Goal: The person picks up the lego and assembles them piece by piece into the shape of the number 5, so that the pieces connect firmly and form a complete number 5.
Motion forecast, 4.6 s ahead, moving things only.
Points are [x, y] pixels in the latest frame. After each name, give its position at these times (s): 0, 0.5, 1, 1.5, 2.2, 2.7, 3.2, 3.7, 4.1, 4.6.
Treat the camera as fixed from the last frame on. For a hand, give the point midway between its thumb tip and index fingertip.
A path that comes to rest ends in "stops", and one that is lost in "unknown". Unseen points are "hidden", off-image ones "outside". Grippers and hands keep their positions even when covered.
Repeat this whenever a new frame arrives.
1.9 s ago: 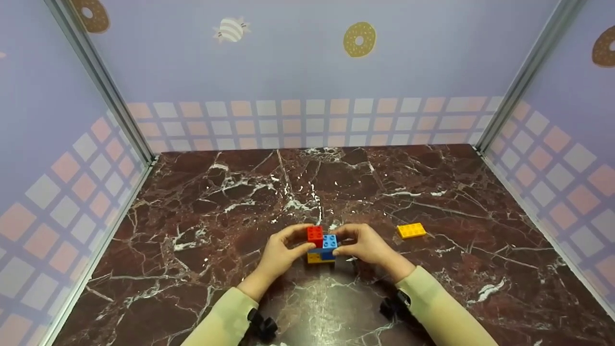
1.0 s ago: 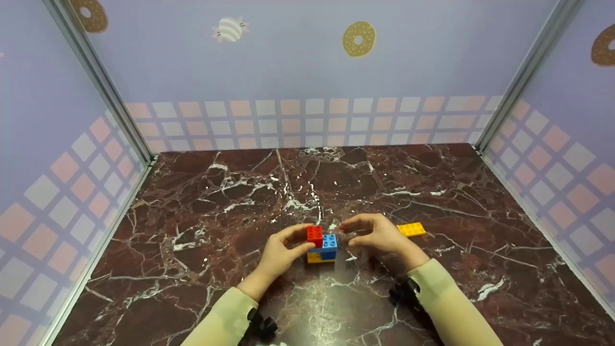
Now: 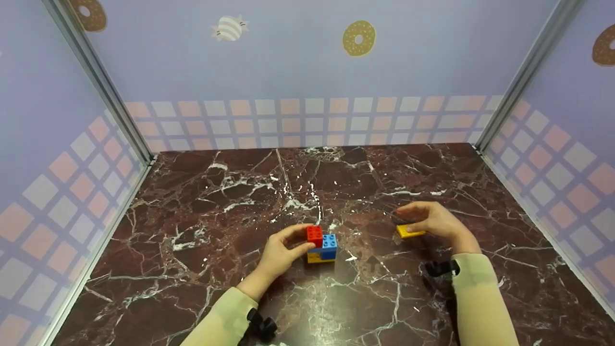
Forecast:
flat yellow lego plate: [409, 231] [410, 230] [411, 230] [400, 224] [381, 217] [368, 214] [353, 217] [340, 219] [329, 223] [324, 228]
right hand: [397, 216] [405, 224] [406, 228] [396, 221] [378, 214] [365, 210] [350, 213] [337, 216] [326, 220] [321, 224]

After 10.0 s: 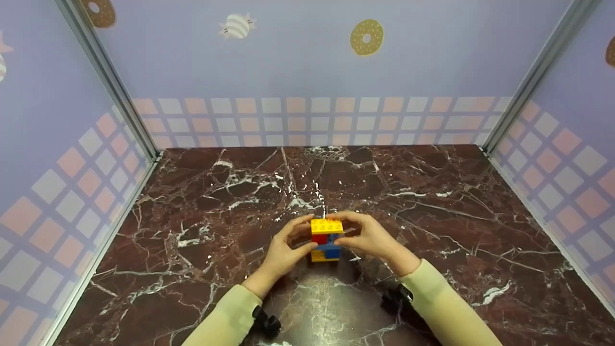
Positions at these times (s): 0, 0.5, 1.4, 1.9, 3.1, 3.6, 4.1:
flat yellow lego plate: [327, 226] [325, 221] [322, 212] stops
red, blue and yellow lego stack: [326, 246] [325, 243] [324, 238] [325, 233] stops

